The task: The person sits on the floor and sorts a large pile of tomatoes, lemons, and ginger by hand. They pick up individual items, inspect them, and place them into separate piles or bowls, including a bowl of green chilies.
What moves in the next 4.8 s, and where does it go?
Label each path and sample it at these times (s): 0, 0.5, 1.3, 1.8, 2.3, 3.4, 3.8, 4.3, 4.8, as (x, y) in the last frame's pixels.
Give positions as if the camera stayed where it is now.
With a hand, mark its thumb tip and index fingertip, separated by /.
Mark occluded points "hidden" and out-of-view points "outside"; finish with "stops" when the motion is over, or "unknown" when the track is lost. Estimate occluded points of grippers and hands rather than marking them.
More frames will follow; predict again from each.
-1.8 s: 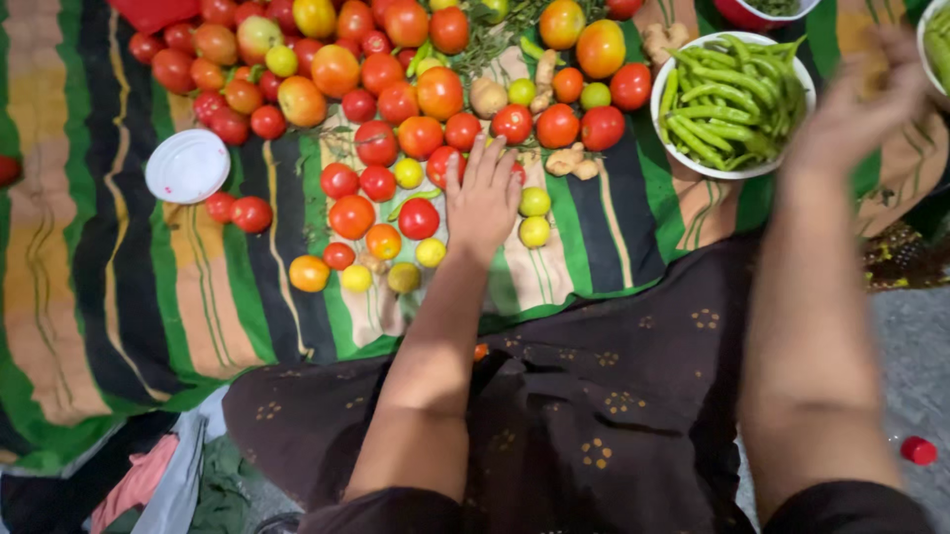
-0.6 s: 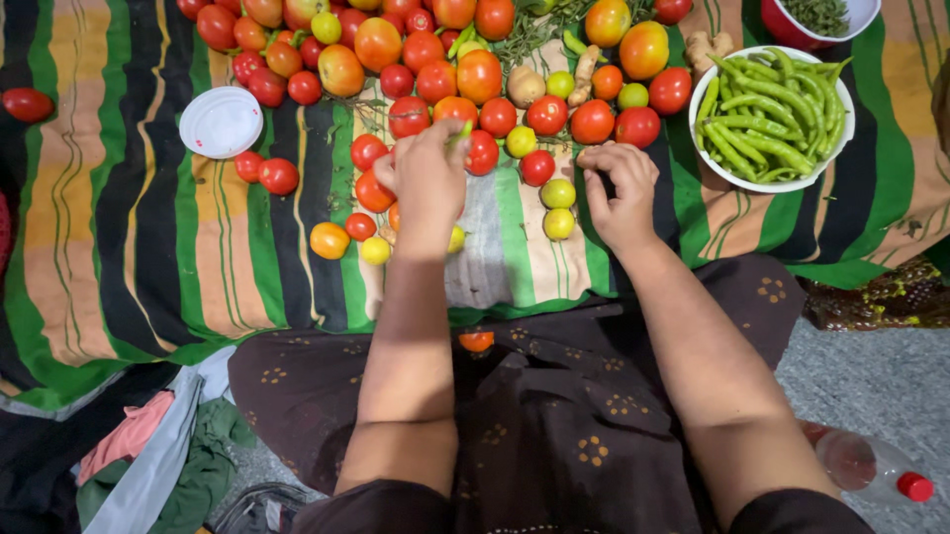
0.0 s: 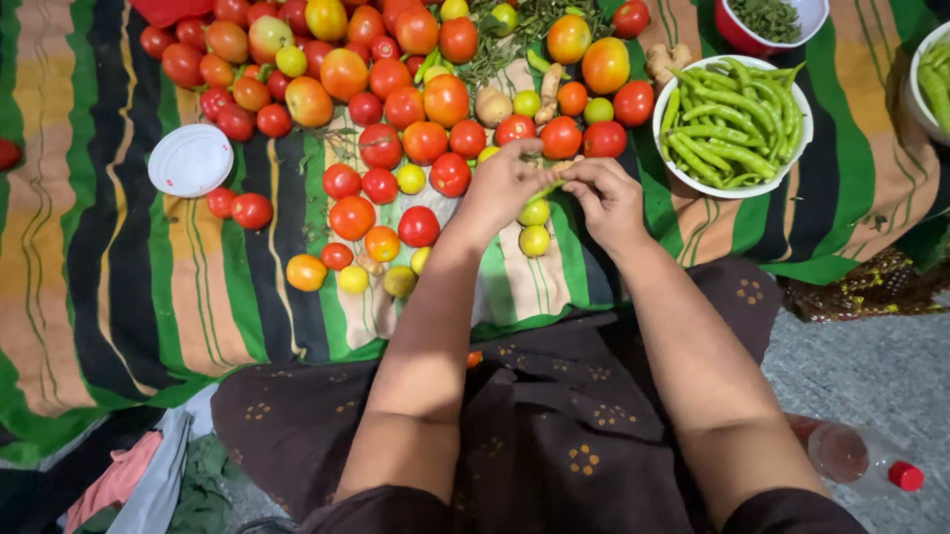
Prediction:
curved green chili: (546, 188) (766, 77) hidden hidden hidden hidden hidden hidden hidden
long light green chili: (427, 64) (427, 64) (427, 64) (427, 64) (427, 64) (482, 22) (558, 139) (562, 139) outside
left hand: (544, 177)/(539, 147) (514, 159)/(513, 144) (514, 157)/(513, 146) (519, 158)/(516, 143) (429, 67)/(424, 58) (451, 53)/(462, 63) (525, 156)/(527, 149) (526, 163)/(525, 131) (526, 156)/(530, 127)
right hand: (572, 181)/(573, 172) (747, 105)/(753, 103) outside (656, 128)/(666, 121) (561, 181)/(562, 172) (562, 179)/(568, 165) (579, 159)/(598, 127) (608, 137)/(601, 122) outside

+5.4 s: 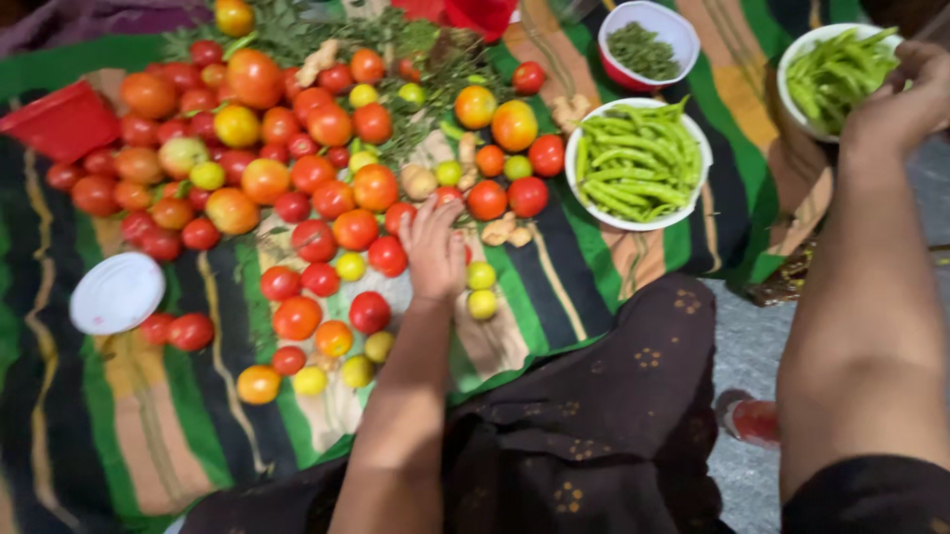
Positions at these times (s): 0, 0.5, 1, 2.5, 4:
left hand: (459, 233)/(460, 205) (444, 213)/(436, 189) (393, 198)/(381, 164) (413, 185)/(412, 174) (458, 227)/(449, 197)
right hand: (916, 55)/(910, 50) (512, 230)/(513, 220) (491, 251)/(489, 237) (495, 247)/(496, 225) outside

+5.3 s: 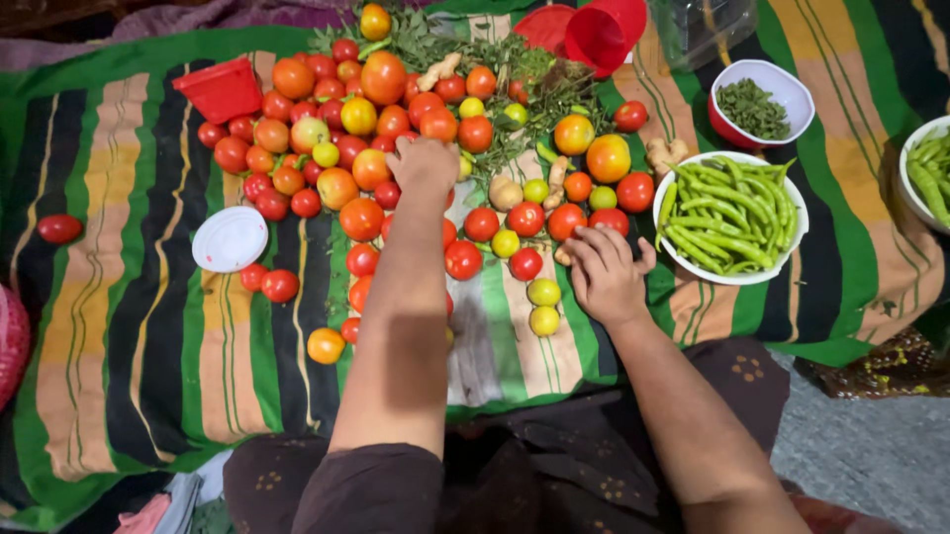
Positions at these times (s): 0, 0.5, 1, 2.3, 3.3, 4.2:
left hand: (453, 149)/(439, 148) (475, 166)/(460, 155) (455, 167)/(457, 154) (558, 241)/(553, 219) (537, 233)/(550, 216) (490, 176)/(486, 159)
right hand: (574, 257)/(572, 243) (574, 257)/(570, 243) (576, 260)/(573, 247) (590, 244)/(596, 238) outside (572, 267)/(571, 261)

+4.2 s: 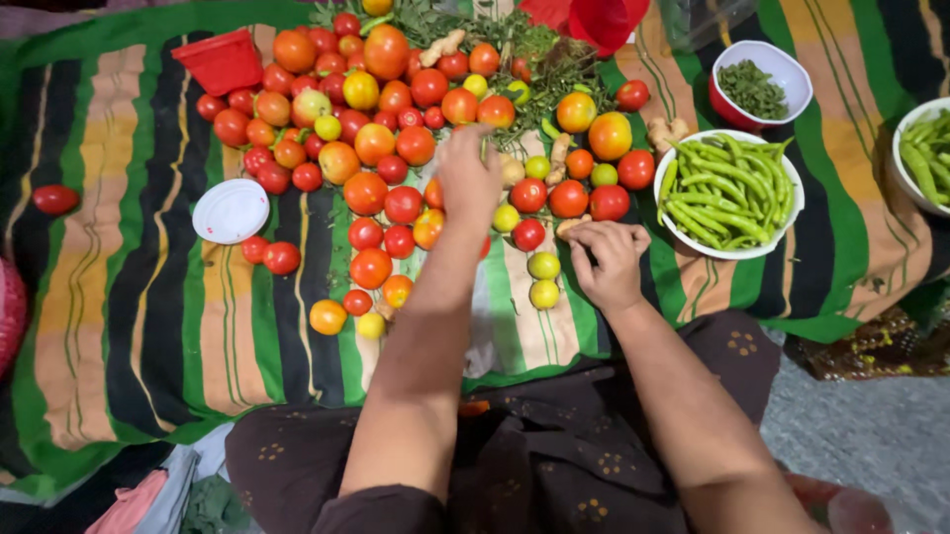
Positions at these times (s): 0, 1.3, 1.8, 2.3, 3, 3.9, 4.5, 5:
slender green chili: (484, 151) (501, 160) (560, 233) (558, 233) (573, 193) (570, 191) outside hidden
bent green chili: hidden (513, 110) (584, 204) (627, 194) hidden hidden hidden hidden
left hand: (492, 152)/(488, 134) (489, 131)/(493, 121) (552, 215)/(569, 202) (555, 208)/(562, 194) (545, 191)/(543, 178) (544, 195)/(537, 185) (544, 184)/(544, 173) (543, 184)/(543, 173)
right hand: (573, 243)/(572, 237) (583, 231)/(585, 224) (592, 223)/(605, 202) (632, 208)/(640, 199) outside (593, 197)/(593, 187) outside outside

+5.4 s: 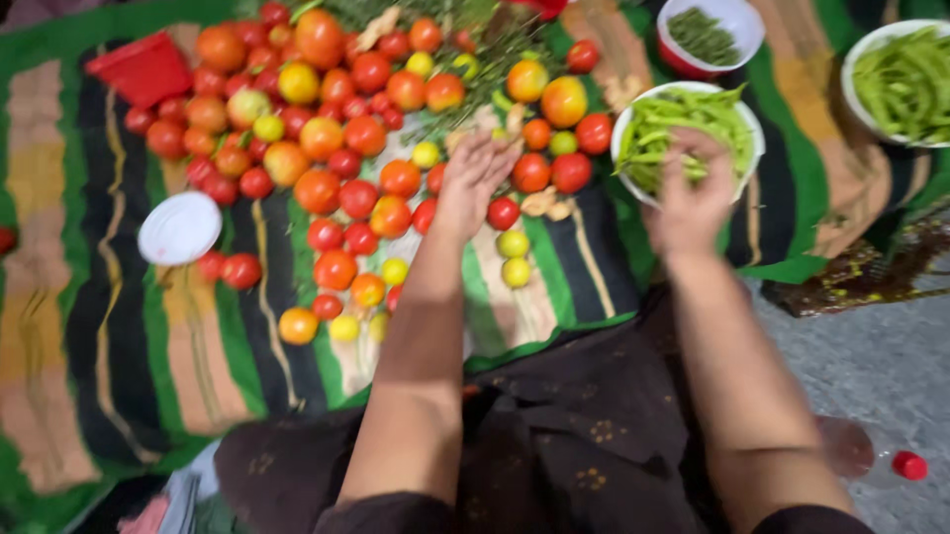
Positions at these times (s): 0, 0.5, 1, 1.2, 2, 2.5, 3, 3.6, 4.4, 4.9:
short green chili: hidden hidden hidden hidden hidden (439, 209) (451, 215) (465, 222) (720, 159) (887, 133)
oval yellow-orange tomato: (298, 325) (298, 325) (298, 325) (279, 339) (288, 337) stops
small yellow lemon: (344, 328) (336, 322) (328, 316) (286, 301) stops
greenish yellow lemon: hidden (427, 326) (411, 306) (365, 260) (330, 278) stops
bright yellow lemon: (393, 271) (393, 271) (393, 271) (360, 220) (351, 220) stops
round deep red tomato: (395, 306) (395, 306) (388, 275) (330, 211) (322, 240) stops
large orange-red tomato: (334, 270) (334, 270) (334, 270) (262, 264) stops
small red tomato: (327, 306) (327, 306) (327, 306) (259, 300) (244, 302) stops
small orange tomato: (367, 289) (357, 282) (346, 275) (298, 248) (288, 230) stops
glossy red tomato: (426, 217) (426, 217) (426, 217) (426, 217) (439, 184) (442, 180) (442, 180) (442, 180) hidden hidden
left hand: (484, 154)/(484, 135) (428, 284)/(422, 249) (428, 312)/(409, 287) (391, 262)/(370, 241) (455, 241)/(452, 213) (397, 232)/(399, 216) (435, 225)/(438, 201) (448, 237)/(462, 215) (488, 200)/(477, 173) (478, 201)/(469, 173)
right hand: (676, 157)/(684, 145) (510, 253)/(506, 238) (511, 255)/(507, 238) (512, 258)/(507, 239) (512, 257)/(506, 239) (509, 257)/(503, 237) (510, 258)/(504, 237) (473, 240)/(471, 221) (701, 130)/(708, 123) (868, 121)/(874, 119)

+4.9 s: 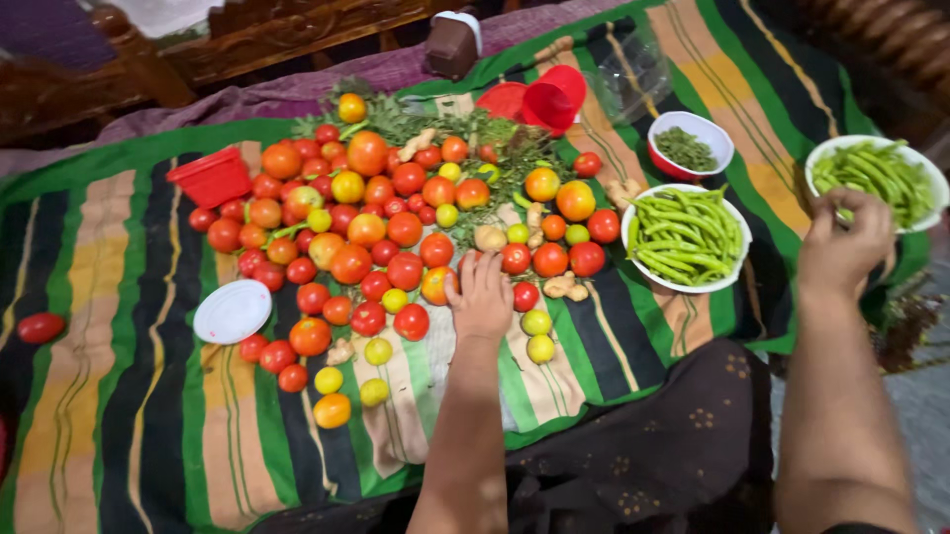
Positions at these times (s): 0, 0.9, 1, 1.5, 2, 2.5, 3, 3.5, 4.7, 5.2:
dark green chili: hidden hidden hidden hidden (562, 172) (810, 131) (887, 167) hidden hidden hidden
right hand: (825, 208)/(829, 206) (752, 169)/(747, 162) (679, 164)/(677, 158) (535, 205)/(540, 205) (551, 186)/(557, 166) (797, 139)/(800, 126) (873, 181)/(897, 170) (835, 191)/(865, 181) (677, 205)/(711, 171) (544, 301)/(548, 270)

